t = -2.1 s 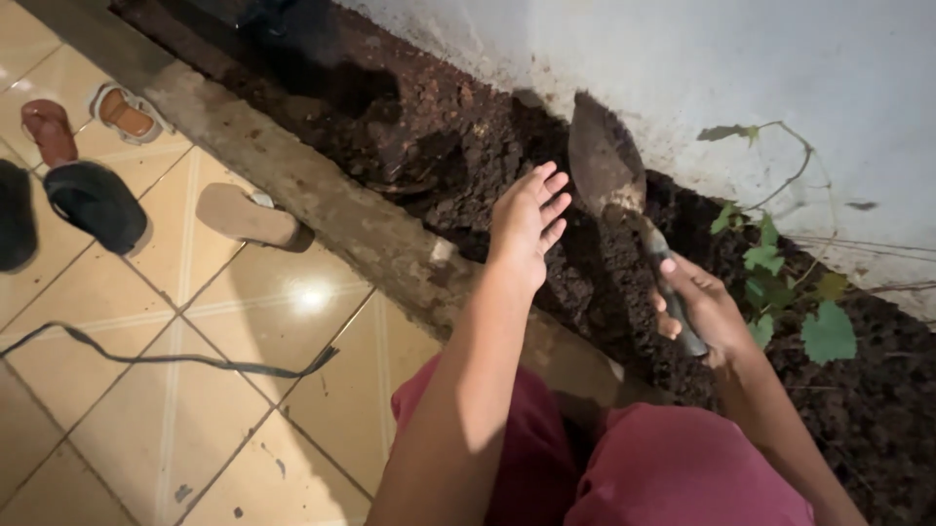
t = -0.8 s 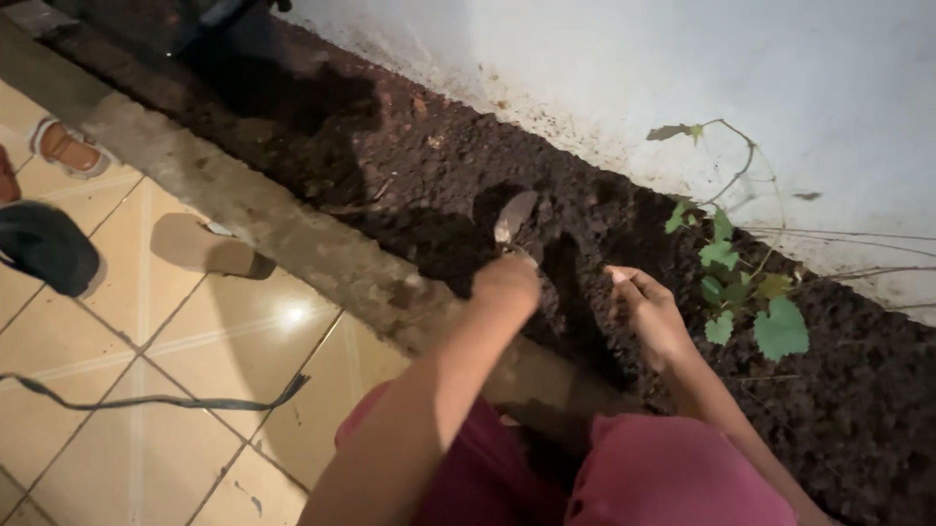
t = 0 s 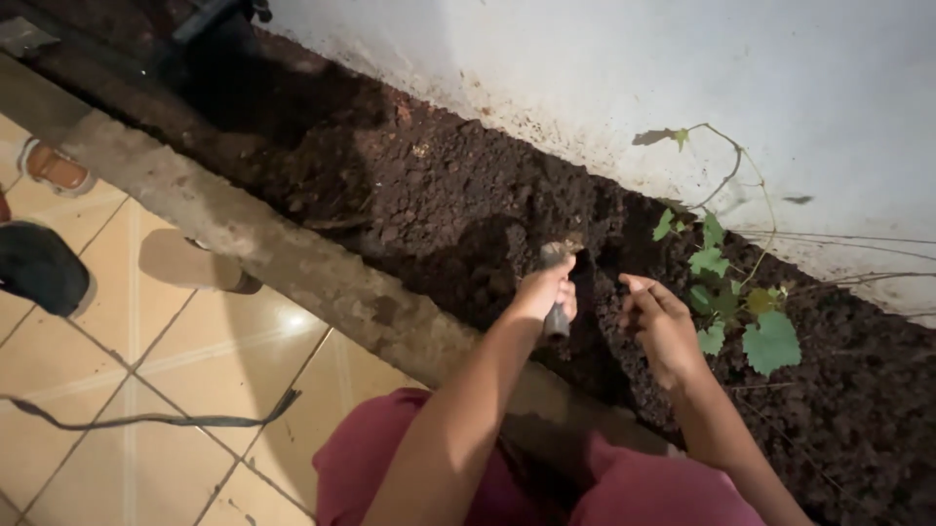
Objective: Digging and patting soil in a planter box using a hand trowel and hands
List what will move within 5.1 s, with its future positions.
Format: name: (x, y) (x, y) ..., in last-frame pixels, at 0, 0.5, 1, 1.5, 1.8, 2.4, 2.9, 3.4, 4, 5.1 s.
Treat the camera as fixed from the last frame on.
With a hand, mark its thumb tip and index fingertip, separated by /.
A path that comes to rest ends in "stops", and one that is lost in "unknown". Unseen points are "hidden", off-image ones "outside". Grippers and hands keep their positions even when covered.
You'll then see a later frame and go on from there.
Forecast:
metal hand trowel with grey handle: (556, 266) (572, 244) (633, 264) (597, 270) (577, 284) (564, 289) (567, 293) (608, 224) (634, 246) (597, 266)
left hand: (575, 255)/(568, 277) (609, 282)/(598, 287) (479, 239)/(490, 226) (423, 225)/(430, 216) (439, 214)/(444, 209) (445, 210)/(449, 207) (448, 212)/(453, 212) (455, 211)/(459, 212) (457, 209)/(462, 208) (449, 202)/(452, 201)
right hand: (633, 282)/(619, 279) (595, 282)/(596, 294) (645, 324)/(657, 301) (594, 313)/(613, 302) (588, 303)/(589, 306) (582, 277)/(581, 317) (596, 273)/(595, 331) (632, 281)/(623, 265) (651, 293)/(659, 262) (608, 305)/(623, 295)

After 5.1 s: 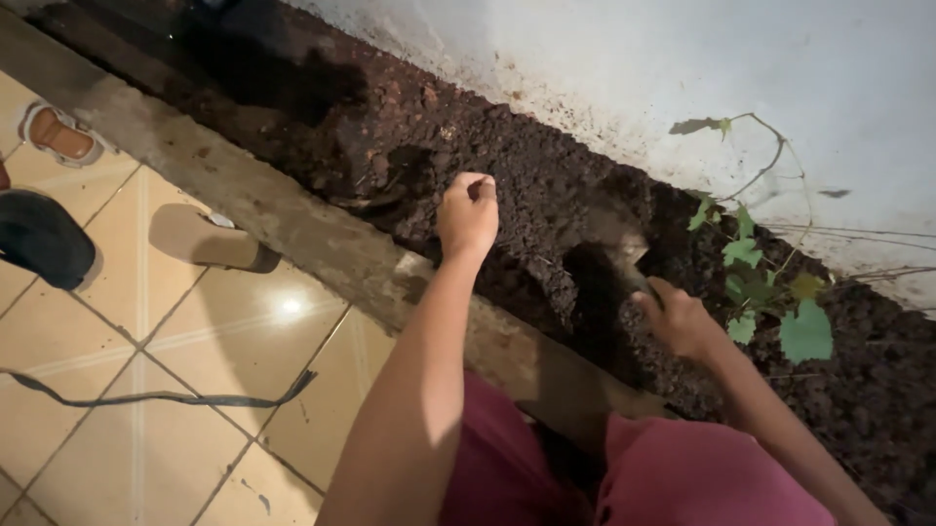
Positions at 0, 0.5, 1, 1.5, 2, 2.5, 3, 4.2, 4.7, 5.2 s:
metal hand trowel with grey handle: (626, 254) (591, 267) (581, 232) (635, 222) (599, 253) (557, 217) (650, 260) hidden hidden (609, 255)
left hand: (487, 183)/(488, 183) (491, 178)/(492, 176) (491, 177)/(492, 176) (493, 179)/(494, 180) (496, 175)/(495, 186) (491, 169)/(493, 185) (489, 185)/(492, 202) (578, 244)/(555, 242) (513, 247)/(500, 246) (526, 224)/(512, 221)
right hand: (638, 292)/(649, 284) (597, 267)/(588, 286) (626, 238)/(627, 290) (648, 282)/(658, 261) (605, 293)/(612, 293) (573, 265)/(576, 262) (686, 265)/(692, 284) (619, 269)/(620, 278) (614, 257)/(616, 264) (629, 305)/(637, 290)

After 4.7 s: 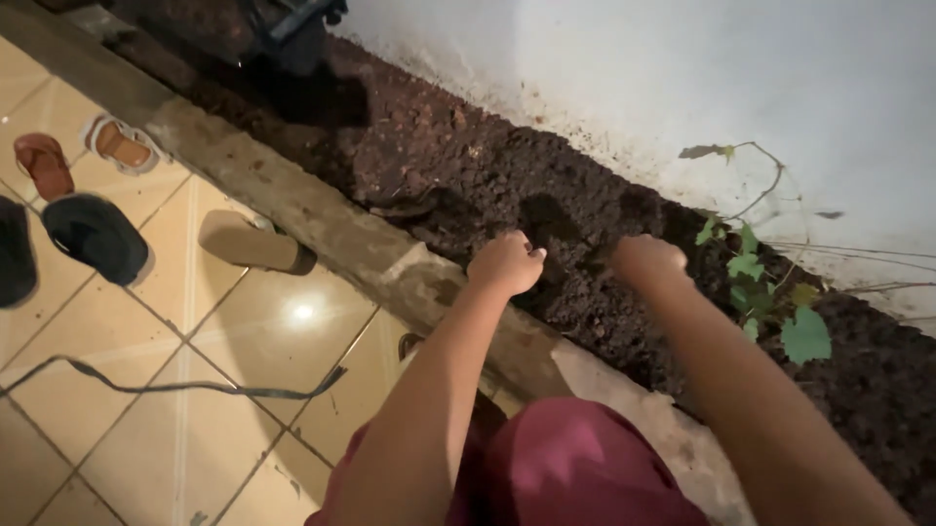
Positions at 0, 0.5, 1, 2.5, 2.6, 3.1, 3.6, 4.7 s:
metal hand trowel with grey handle: hidden (623, 266) (630, 288) outside outside outside outside outside
left hand: (541, 253)/(528, 253) (551, 234)/(538, 232) (599, 241)/(584, 236) outside outside outside outside outside
right hand: (629, 265)/(631, 273) (642, 312)/(648, 299) (653, 296)/(645, 300) outside outside outside outside outside

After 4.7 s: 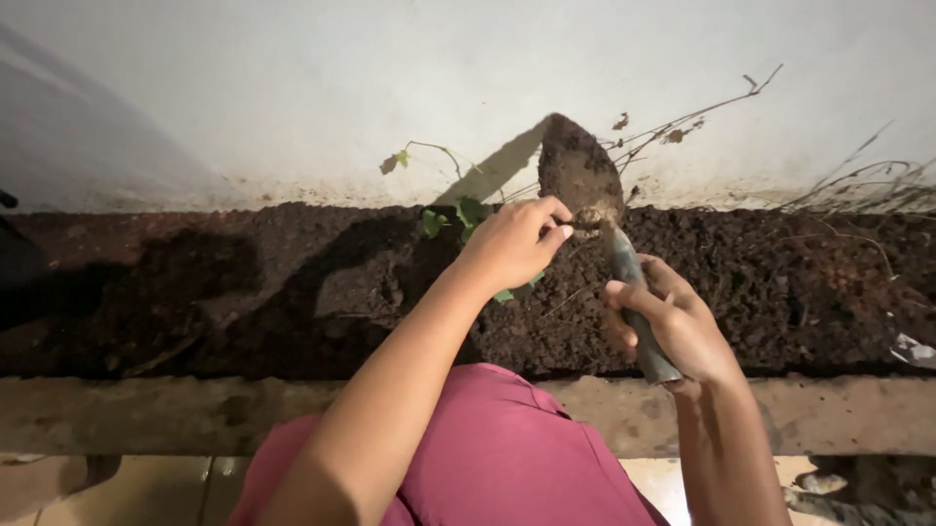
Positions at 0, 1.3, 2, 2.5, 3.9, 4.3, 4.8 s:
metal hand trowel with grey handle: (603, 219) (616, 210) (600, 225) (583, 235) (299, 351) (330, 338) (375, 247)
left hand: (564, 234)/(570, 229) (599, 246)/(611, 234) (565, 261)/(565, 230) (541, 275)/(540, 239) (221, 345)/(207, 329) (235, 328)/(226, 307) (196, 383)/(181, 361)
right hand: (608, 285)/(602, 273) (629, 291)/(625, 264) (614, 292)/(608, 280) (596, 293)/(594, 276) (366, 388)/(348, 365) (392, 379)/(396, 367) (410, 296)/(417, 264)

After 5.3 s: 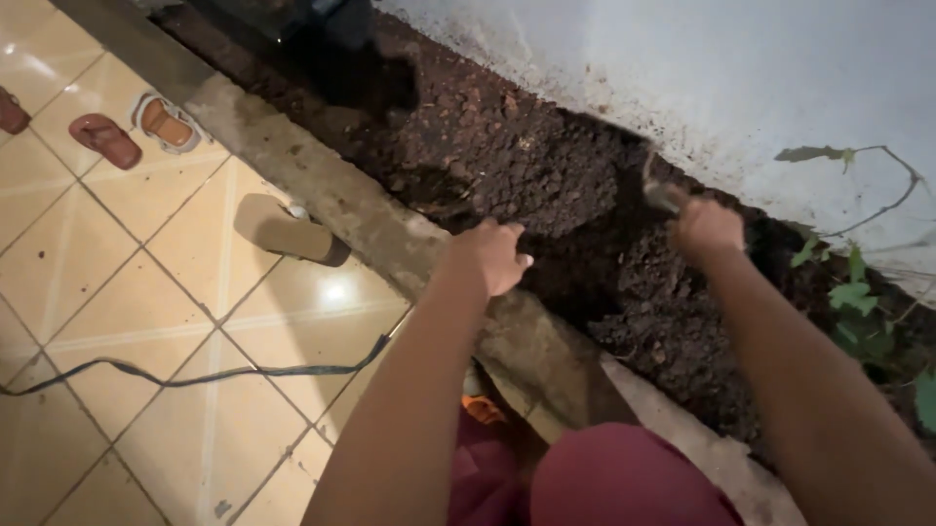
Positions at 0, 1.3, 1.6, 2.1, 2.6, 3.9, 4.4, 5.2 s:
metal hand trowel with grey handle: (651, 178) (574, 192) (558, 242) (721, 281) (624, 304) (686, 226) (630, 263) (721, 189)
left hand: (528, 258)/(519, 227) (508, 241)/(494, 220) (515, 239)/(502, 217) (536, 239)/(523, 217) (567, 234)/(551, 217) (568, 228)/(563, 205) (570, 233)/(555, 211) (575, 236)/(562, 227)
right hand: (674, 222)/(670, 196) (612, 271)/(629, 243) (613, 279)/(622, 262) (774, 346)/(788, 324) (690, 349)/(696, 316) (679, 295)/(703, 271) (658, 342)/(666, 311) (753, 261)/(755, 210)

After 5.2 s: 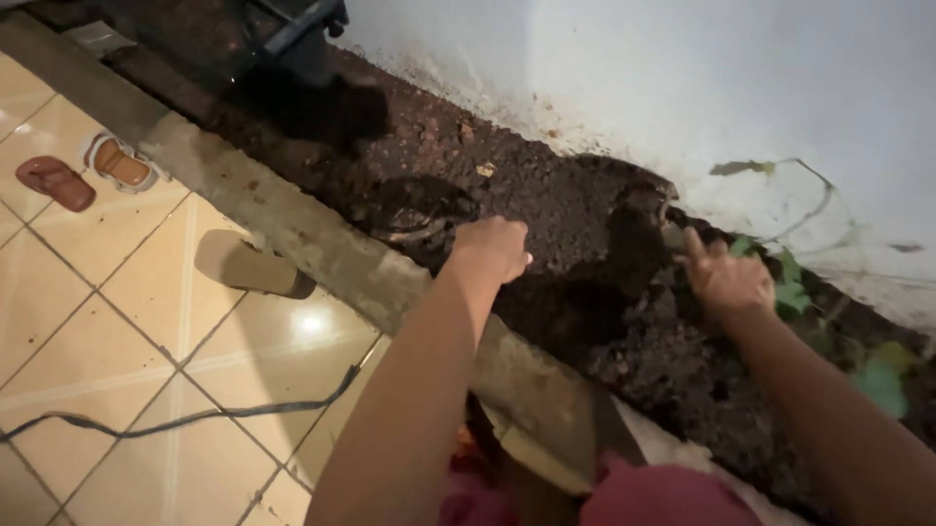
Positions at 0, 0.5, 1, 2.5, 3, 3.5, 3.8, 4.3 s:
metal hand trowel with grey handle: (661, 207) (611, 243) (676, 211) (630, 224) (713, 254) (661, 264) (640, 258) (643, 240)
left hand: (525, 259)/(514, 251) (485, 231)/(476, 223) (498, 236)/(491, 217) (466, 239)/(456, 234) (480, 247)/(476, 235) (495, 235)/(490, 221) (481, 232)/(476, 219) (475, 233)/(469, 217)
right hand: (695, 274)/(693, 226) (628, 292)/(633, 277) (694, 277)/(709, 245) (630, 267)/(639, 257) (715, 317)/(747, 296) (648, 277)/(659, 309) (633, 264)/(634, 287) (667, 321)/(690, 298)

